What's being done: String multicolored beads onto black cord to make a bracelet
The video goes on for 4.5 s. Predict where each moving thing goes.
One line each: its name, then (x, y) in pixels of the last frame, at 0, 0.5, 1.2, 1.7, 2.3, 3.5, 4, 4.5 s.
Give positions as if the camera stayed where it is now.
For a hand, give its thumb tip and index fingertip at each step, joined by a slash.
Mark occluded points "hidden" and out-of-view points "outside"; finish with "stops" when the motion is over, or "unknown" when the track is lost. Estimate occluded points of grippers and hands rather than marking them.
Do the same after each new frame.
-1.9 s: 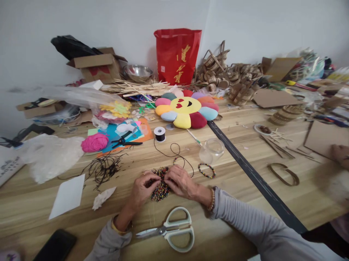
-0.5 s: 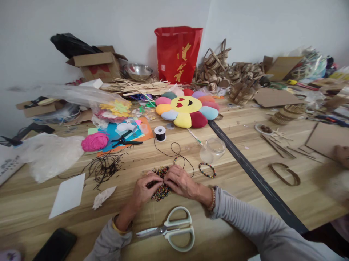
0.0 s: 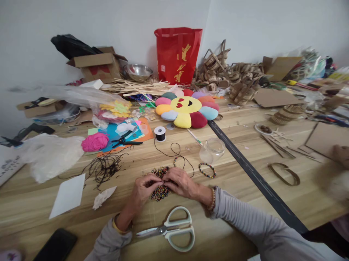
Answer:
right hand: (164, 185)/(163, 184) (167, 182)/(167, 182) (165, 180)/(165, 182) (169, 174)/(168, 177) (167, 177)/(167, 178) (167, 179)/(167, 182) stops

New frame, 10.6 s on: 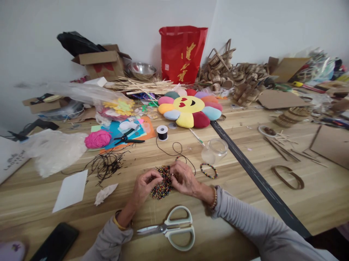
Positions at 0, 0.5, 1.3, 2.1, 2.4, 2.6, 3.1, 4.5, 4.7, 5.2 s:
left hand: (162, 179)/(160, 182) (164, 179)/(162, 182) (174, 188)/(179, 182) (177, 187)/(180, 182) (175, 185)/(179, 183) (174, 185)/(178, 184) (173, 184)/(175, 183) (174, 193)/(177, 192) (175, 196)/(176, 198) (165, 184)/(167, 185)
right hand: (172, 177)/(171, 177) (168, 180)/(167, 181) (176, 162)/(177, 165) (182, 155)/(183, 160) (182, 156)/(182, 160) (181, 156)/(182, 161) (180, 156)/(181, 161) (180, 157)/(182, 161) (179, 158)/(180, 161) (175, 168)/(175, 171)

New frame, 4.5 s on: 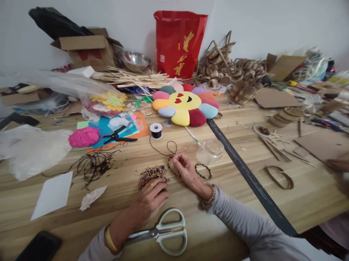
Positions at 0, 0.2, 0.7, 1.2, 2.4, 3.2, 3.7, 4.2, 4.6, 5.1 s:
black cord with strung beads: (171, 157) (170, 157) (170, 158) (168, 159) (168, 158) (168, 160) (167, 162) stops
left hand: (167, 197)/(170, 196) (167, 199)/(169, 201) (158, 187)/(159, 189) (155, 185)/(155, 184) (155, 185)/(153, 184) (157, 188)/(155, 188) (155, 185)/(154, 188) stops
right hand: (174, 159)/(176, 162) (173, 160)/(174, 163) (169, 170)/(169, 174) (164, 182)/(161, 184) (162, 182)/(160, 184) (160, 187)/(158, 188) (164, 186)/(162, 186) (160, 191)/(157, 190) (160, 192)/(159, 191) (161, 188)/(158, 187)

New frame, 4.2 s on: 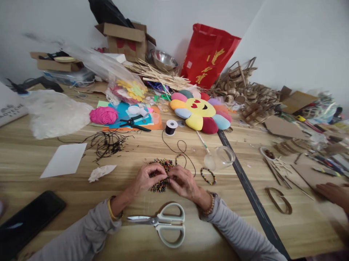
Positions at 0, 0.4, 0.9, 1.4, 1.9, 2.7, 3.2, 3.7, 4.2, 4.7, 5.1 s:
black cord with strung beads: (181, 155) (181, 156) (180, 156) (181, 156) (183, 157) (183, 154) (183, 153) (184, 154) (185, 153) (186, 153) (189, 155)
left hand: (168, 175)/(165, 178) (167, 175)/(164, 177) (168, 173)/(166, 177) (171, 173)/(169, 177) (175, 172)/(176, 175) (174, 176)/(177, 176) (172, 175)/(173, 177) (172, 174)/(173, 178) (175, 179)/(174, 182) (173, 174)/(174, 177) (170, 168)/(170, 168)
right hand: (170, 180)/(168, 179) (171, 181)/(170, 180) (174, 177)/(168, 176) (179, 170)/(178, 173) (192, 159)/(190, 161) (180, 162)/(178, 163) (177, 164)/(175, 166) (177, 164)/(176, 167) (178, 163)/(177, 164) (178, 164)/(177, 166) (178, 167)/(175, 170)

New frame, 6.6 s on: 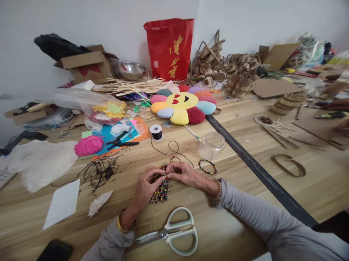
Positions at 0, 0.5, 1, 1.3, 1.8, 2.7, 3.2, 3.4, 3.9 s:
left hand: (165, 177)/(165, 175) (164, 176)/(164, 179) (163, 175)/(164, 178) (164, 175)/(165, 177) (171, 181)/(173, 182) (163, 173)/(164, 172) stops
right hand: (166, 177)/(168, 176) (167, 177)/(167, 177) (169, 180)/(168, 177) (169, 174)/(169, 176) (170, 169)/(171, 172) (170, 170)/(170, 173) (171, 172)/(170, 174) stops

